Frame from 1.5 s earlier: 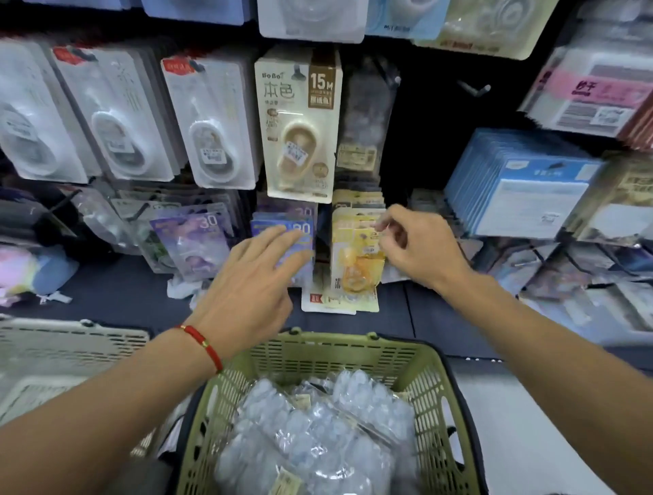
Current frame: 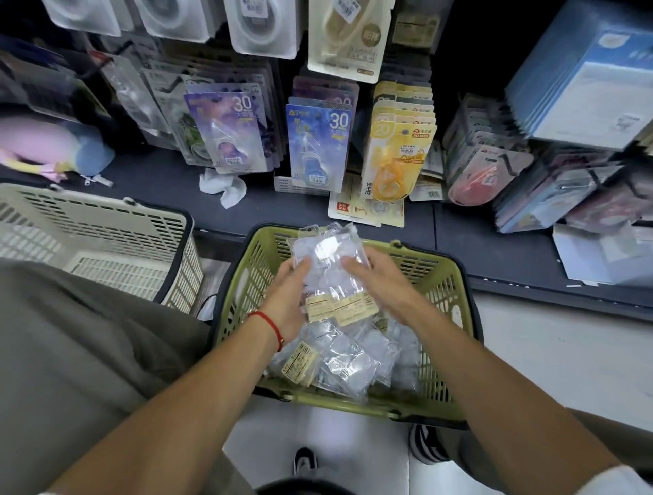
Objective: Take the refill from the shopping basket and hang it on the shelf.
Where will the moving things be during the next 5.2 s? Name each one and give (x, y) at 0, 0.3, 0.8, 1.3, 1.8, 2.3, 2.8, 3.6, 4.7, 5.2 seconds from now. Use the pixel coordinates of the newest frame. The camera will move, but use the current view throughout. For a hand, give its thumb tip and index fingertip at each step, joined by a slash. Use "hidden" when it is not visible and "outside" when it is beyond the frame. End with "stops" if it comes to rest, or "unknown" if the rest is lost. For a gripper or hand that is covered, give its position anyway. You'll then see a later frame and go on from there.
clear refill pack with yellow label: hidden hidden hidden hidden (395, 291) (412, 153) (482, 5) outside hidden hidden
clear refill pack with yellow label: hidden hidden hidden hidden hidden hidden hidden (376, 69) (473, 10) outside
bunch of clear refill packs: (332, 274) (287, 272) (314, 281) (305, 278) (302, 273) (347, 145) (360, 4) (357, 41) (335, 38) (344, 37)
left hand: (315, 263)/(314, 261) (295, 278)/(274, 248) (319, 286)/(302, 255) (312, 279)/(285, 257) (303, 272)/(285, 250) (393, 147)/(335, 116) (388, 11)/outside (388, 44)/outside (346, 3)/outside (362, 24)/outside
right hand: (341, 258)/(340, 254) (337, 316)/(343, 305) (357, 280)/(363, 270) (349, 331)/(353, 307) (401, 289)/(395, 295) (411, 143)/(404, 139) (500, 9)/(486, 12) (396, 73)/(389, 85) (492, 27)/(481, 9) (454, 64)/(460, 54)

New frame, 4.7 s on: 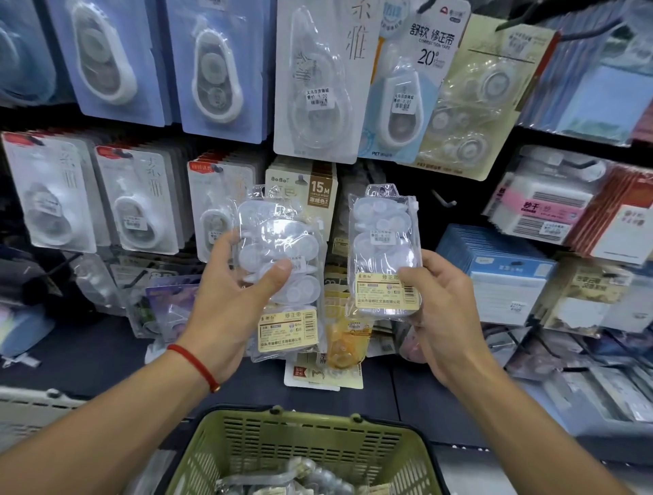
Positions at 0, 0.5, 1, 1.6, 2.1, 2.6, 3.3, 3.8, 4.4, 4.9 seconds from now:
clear refill pack with yellow label: (384, 253) (366, 224) hidden hidden hidden hidden hidden hidden hidden hidden
clear refill pack with yellow label: hidden hidden (371, 274) (378, 256) (367, 200) hidden hidden hidden hidden hidden
bunch of clear refill packs: (283, 274) (289, 277) (281, 270) (275, 263) (335, 289) (374, 261) (361, 218) (360, 201) (351, 251) (351, 251)
left hand: (289, 264)/(251, 225) (302, 276)/(268, 232) (301, 275)/(273, 237) (290, 270)/(264, 229) (330, 306)/(311, 247) (335, 309)/(333, 253) (288, 288)/(307, 245) (280, 295)/(306, 243) outside/(244, 477) outside/(211, 494)
right hand: (398, 270)/(388, 257) (377, 283)/(382, 272) (388, 270)/(386, 278) (403, 253)/(389, 251) (356, 287)/(351, 286) (405, 258)/(388, 258) (366, 283)/(359, 248) (366, 260)/(343, 212) (299, 460)/(291, 458) outside

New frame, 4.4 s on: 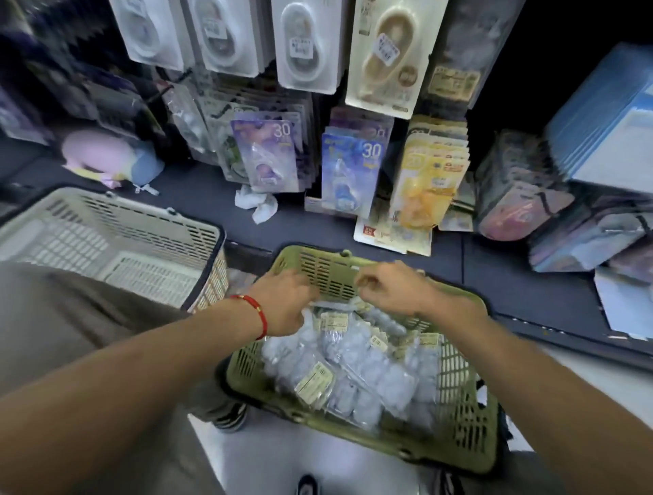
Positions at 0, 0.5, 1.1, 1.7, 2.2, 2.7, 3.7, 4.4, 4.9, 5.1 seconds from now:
clear refill pack with yellow label: hidden hidden hidden hidden hidden hidden (504, 104) (517, 49) outside hidden
clear refill pack with yellow label: hidden hidden hidden hidden hidden hidden hidden hidden (428, 88) (467, 72)
bunch of clear refill packs: hidden (299, 349) (322, 312) (322, 319) (304, 303) (311, 309) (400, 63) (364, 57) (394, 87) (385, 83)
left hand: (296, 309)/(316, 292) (284, 314)/(291, 300) (321, 333)/(307, 312) (323, 335)/(306, 304) (316, 310)/(293, 291) (325, 316)/(299, 293) (408, 83)/(374, 13) (373, 66)/(329, 12) (420, 109)/(392, 72) (410, 91)/(385, 66)
right hand: (363, 290)/(356, 289) (318, 362)/(326, 341) (360, 319)/(353, 324) (396, 337)/(393, 313) (372, 408)/(370, 361) (359, 412)/(363, 361) (530, 83)/(506, 105) (559, 13)/(517, 37) (438, 99)/(437, 103) (479, 80)/(477, 86)

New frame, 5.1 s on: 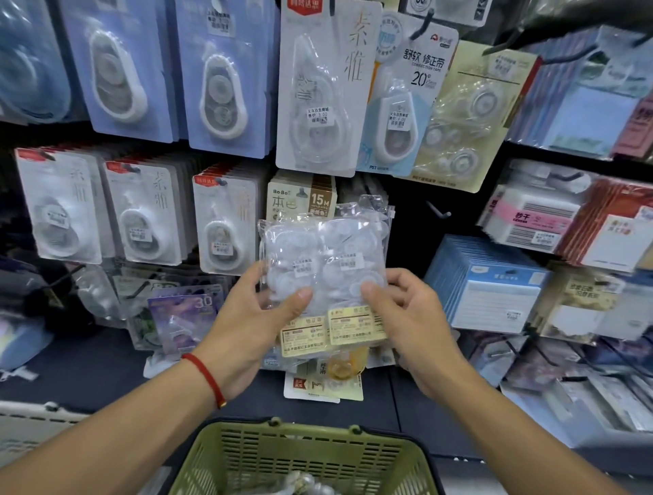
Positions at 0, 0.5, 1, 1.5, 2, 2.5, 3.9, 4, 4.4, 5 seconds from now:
clear refill pack with yellow label: (353, 281) (377, 264) (366, 227) hidden hidden hidden hidden hidden hidden hidden
clear refill pack with yellow label: hidden hidden (316, 304) (378, 268) (364, 240) hidden hidden hidden hidden hidden
bunch of clear refill packs: (294, 286) (283, 277) (303, 293) (279, 275) (296, 281) (367, 270) (361, 234) (360, 234) (357, 258) (357, 258)
left hand: (314, 299)/(293, 267) (292, 284)/(263, 250) (321, 310)/(297, 278) (294, 290)/(279, 263) (290, 289)/(298, 271) (327, 328)/(328, 275) (290, 313)/(309, 251) (285, 315)/(305, 253) (272, 382)/(294, 337) outside/(207, 487)
right hand: (363, 282)/(363, 283) (393, 264)/(386, 268) (335, 307)/(331, 307) (393, 267)/(385, 276) (378, 286)/(384, 265) (382, 275)/(375, 279) (359, 283)/(352, 243) (365, 286)/(351, 241) (361, 342)/(351, 330) outside

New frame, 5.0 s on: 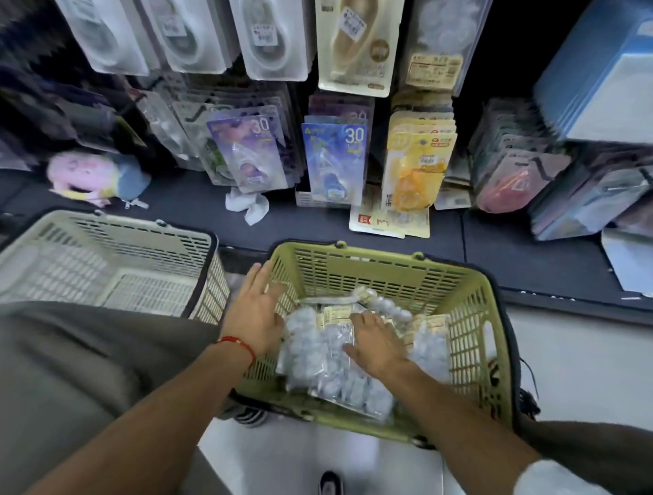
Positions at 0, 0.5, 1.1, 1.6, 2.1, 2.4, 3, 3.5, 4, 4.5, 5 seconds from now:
clear refill pack with yellow label: hidden hidden hidden hidden hidden hidden hidden (397, 341) (460, 250) (493, 75) (471, 15)
bunch of clear refill packs: hidden hidden (313, 343) (322, 305) (283, 312) (291, 309) (293, 307) (310, 287) (389, 250) (369, 37) (335, 14)
left hand: (273, 316)/(287, 285) (316, 362)/(312, 328) (302, 347)/(298, 322) (327, 299)/(319, 290) (290, 314)/(262, 295) (296, 314)/(268, 300) (309, 314)/(269, 300) (319, 292)/(288, 282) (428, 260)/(372, 233) (383, 61)/outside (346, 21)/outside
right hand: (343, 345)/(354, 316) (340, 381)/(344, 352) (397, 340)/(397, 327) (344, 323)/(332, 303) (356, 307)/(333, 288) (396, 308)/(389, 308) (354, 339)/(349, 312) (405, 336)/(405, 318) (457, 254)/(443, 239) (528, 45)/(510, 61) outside

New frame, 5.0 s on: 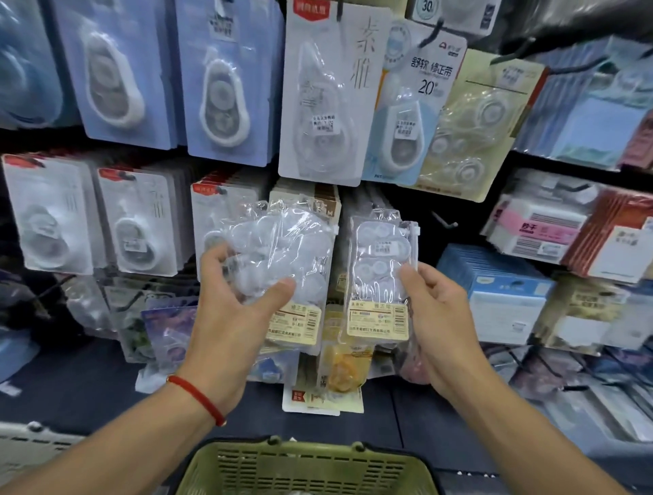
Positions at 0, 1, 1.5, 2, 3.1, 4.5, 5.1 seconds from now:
clear refill pack with yellow label: (380, 278) (372, 213) hidden hidden hidden hidden hidden
clear refill pack with yellow label: hidden (362, 296) (388, 279) (374, 223) hidden hidden hidden
clear refill pack with yellow label: hidden hidden hidden (339, 314) (370, 252) (360, 252) (360, 252)
bunch of clear refill packs: (286, 274) (296, 299) (281, 284) (297, 303) (288, 296) (434, 283) (404, 237)
left hand: (295, 285)/(243, 235) (321, 301)/(286, 264) (299, 282)/(256, 244) (344, 323)/(301, 273) (310, 311)/(286, 263) (358, 325)/(379, 280) outside/(236, 439)
right hand: (405, 261)/(384, 270) (374, 297)/(372, 295) (412, 274)/(396, 268) (351, 313)/(347, 310) (368, 308)/(362, 271) (478, 274)/(466, 278) (425, 475)/(439, 434)

